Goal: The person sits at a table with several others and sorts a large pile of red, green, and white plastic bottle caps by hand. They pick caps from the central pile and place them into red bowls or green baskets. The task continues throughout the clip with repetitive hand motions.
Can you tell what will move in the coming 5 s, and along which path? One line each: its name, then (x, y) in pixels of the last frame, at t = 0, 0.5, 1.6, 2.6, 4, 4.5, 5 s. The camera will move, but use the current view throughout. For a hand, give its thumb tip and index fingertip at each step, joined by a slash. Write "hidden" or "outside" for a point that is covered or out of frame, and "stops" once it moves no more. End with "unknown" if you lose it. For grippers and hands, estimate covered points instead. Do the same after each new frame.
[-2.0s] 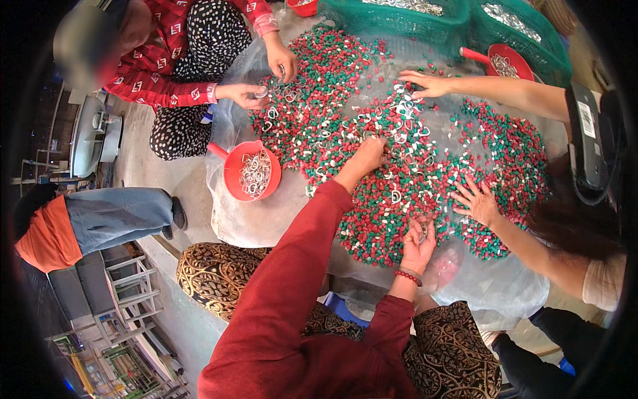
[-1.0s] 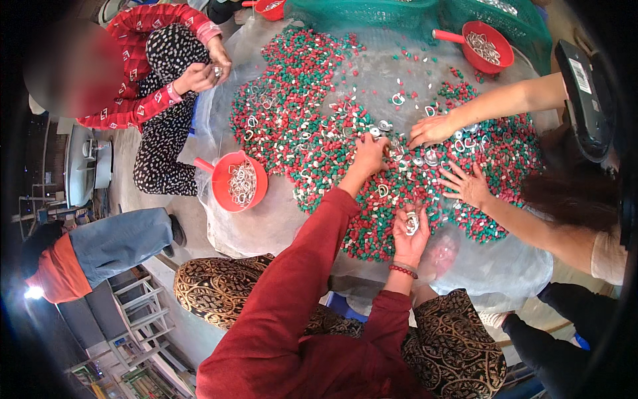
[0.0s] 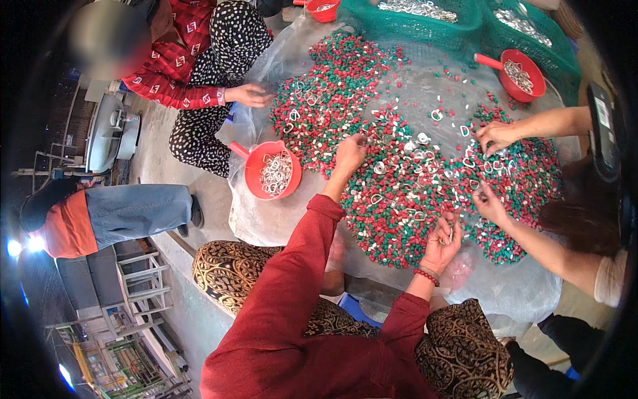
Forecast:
left hand: (367, 149)/(365, 140) (411, 171)/(410, 152) (415, 151)/(422, 150) (404, 141)/(400, 136) (394, 157)/(390, 152) (414, 148)/(414, 138) (407, 166)/(405, 162)
right hand: (458, 223)/(459, 207) (446, 213)/(443, 198) (458, 221)/(450, 217) (454, 224)/(453, 212) (459, 221)/(448, 220) (455, 219)/(446, 220) (454, 218)/(446, 212)

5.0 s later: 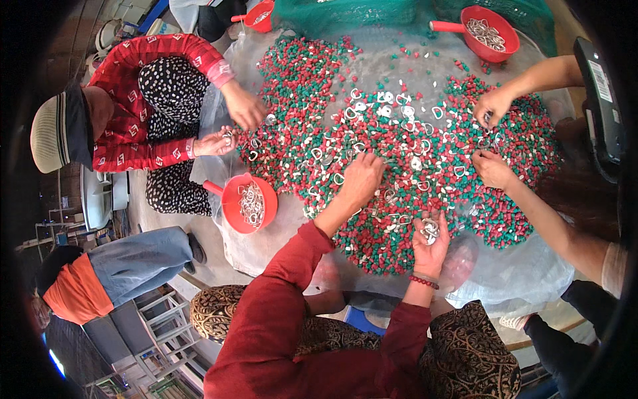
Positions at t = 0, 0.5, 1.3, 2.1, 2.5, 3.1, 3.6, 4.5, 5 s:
bunch of silver metal rings: (429, 231) (432, 233) (435, 239) (464, 255) (444, 245) (417, 239) (434, 235) (417, 228) (418, 222)
left hand: (382, 168)/(380, 164) (370, 157)/(368, 140) (430, 218)/(430, 202) (372, 207)/(376, 197) (366, 188)/(356, 182) (409, 230)/(412, 212) (432, 146)/(432, 139) (427, 159)/(426, 157) (373, 216)/(377, 202)
right hand: (445, 215)/(435, 210) (451, 217)/(441, 216) (465, 230)/(449, 213) (482, 244)/(478, 244) (465, 238)/(459, 228) (436, 223)/(421, 211) (449, 220)/(442, 215) (439, 213)/(428, 203) (429, 204)/(421, 201)

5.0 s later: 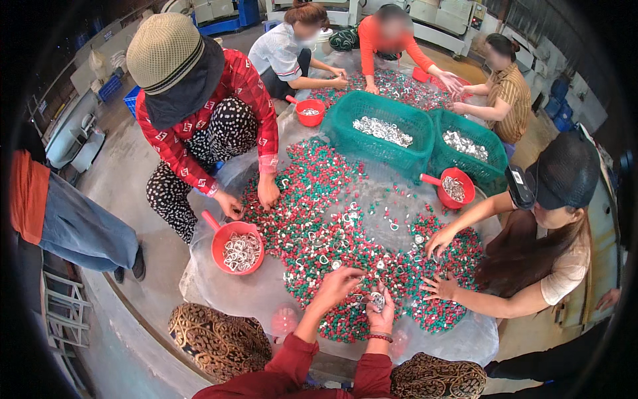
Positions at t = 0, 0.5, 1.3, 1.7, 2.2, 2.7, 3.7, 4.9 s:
bunch of silver metal rings: (377, 301) (404, 149) hidden hidden hidden hidden hidden hidden
bunch of silver metal rings: hidden hidden hidden hidden (377, 301) (369, 311) (373, 320) (377, 319)
left hand: (358, 283)/(362, 274) (316, 270)/(318, 265) (359, 292)/(360, 284) (340, 280)/(340, 275) (332, 284)/(326, 278) (344, 260)/(344, 265) (357, 275)/(354, 264) (366, 269)/(366, 260)
right hand: (388, 290)/(383, 287) (425, 157)/(406, 160) (487, 232)/(489, 217) (384, 296)/(388, 288) (376, 301)/(378, 300) (372, 308)/(374, 302) (383, 313)/(381, 305) (388, 314)/(388, 306)

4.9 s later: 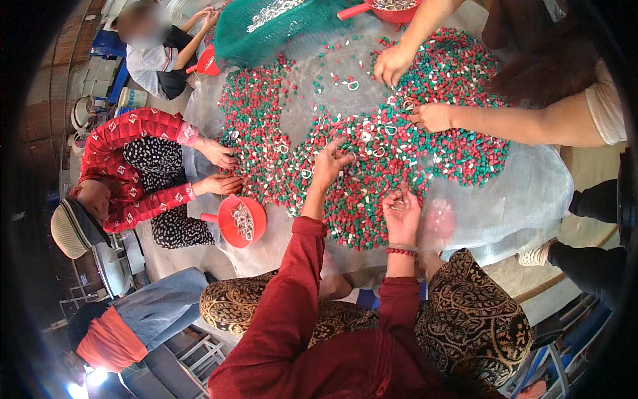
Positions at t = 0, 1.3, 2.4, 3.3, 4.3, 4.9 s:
bunch of silver metal rings: (399, 204) (406, 201) (390, 199) (387, 194) (368, 193) (304, 213)
left hand: (351, 157)/(347, 146) (359, 121)/(357, 128) (303, 179)/(302, 173) (287, 169)/(297, 169) (311, 168)/(313, 175) (292, 201)/(296, 198)
right hand: (409, 191)/(404, 182) (415, 187)/(408, 179) (391, 182)/(379, 174) (376, 183)/(372, 174) (362, 185)/(352, 171) (309, 220)/(298, 212)

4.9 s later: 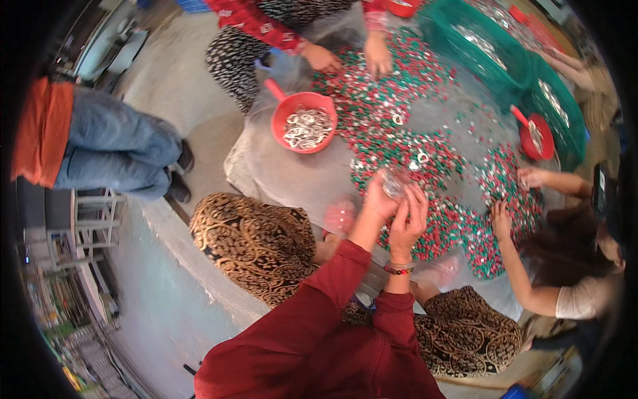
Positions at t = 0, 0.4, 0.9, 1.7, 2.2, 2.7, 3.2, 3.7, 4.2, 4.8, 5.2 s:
bunch of silver metal rings: (393, 186) (318, 125) stops
left hand: (383, 164)/(392, 166) (304, 100)/(298, 100) (423, 160)/(426, 153) (431, 203)/(427, 195) (409, 151)/(402, 153) (307, 123)/(296, 116) (438, 226)/(442, 224) (442, 188)/(447, 188) (410, 175)/(416, 165) (410, 183)/(421, 168) (457, 211)/(462, 201)
right hand: (413, 202)/(413, 187) (456, 215)/(457, 203) (458, 223)/(462, 212) (457, 227)/(458, 218) (454, 188)/(460, 177) (459, 201)/(459, 198) (464, 212)/(465, 210) (457, 228)/(458, 227) (462, 231)/(463, 230) (474, 193)/(483, 190) (467, 209)/(458, 195)

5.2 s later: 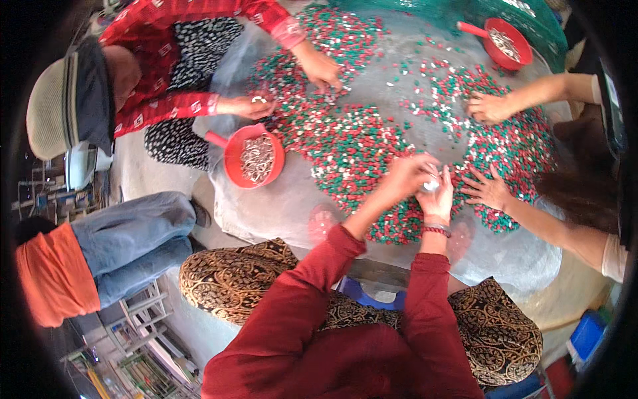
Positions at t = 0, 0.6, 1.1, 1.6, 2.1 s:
small bunch of silver metal pieces: (431, 185) (453, 207) (475, 205) (490, 220) (483, 218)
left hand: (429, 177)/(433, 161) (362, 157)/(341, 150) (458, 197)/(465, 176) (398, 145)/(412, 135) (377, 240)/(396, 244)
right hand: (448, 165)/(431, 153) (466, 192)/(455, 182) (484, 189)/(485, 175) (502, 209)/(503, 193) (494, 206)/(496, 191)

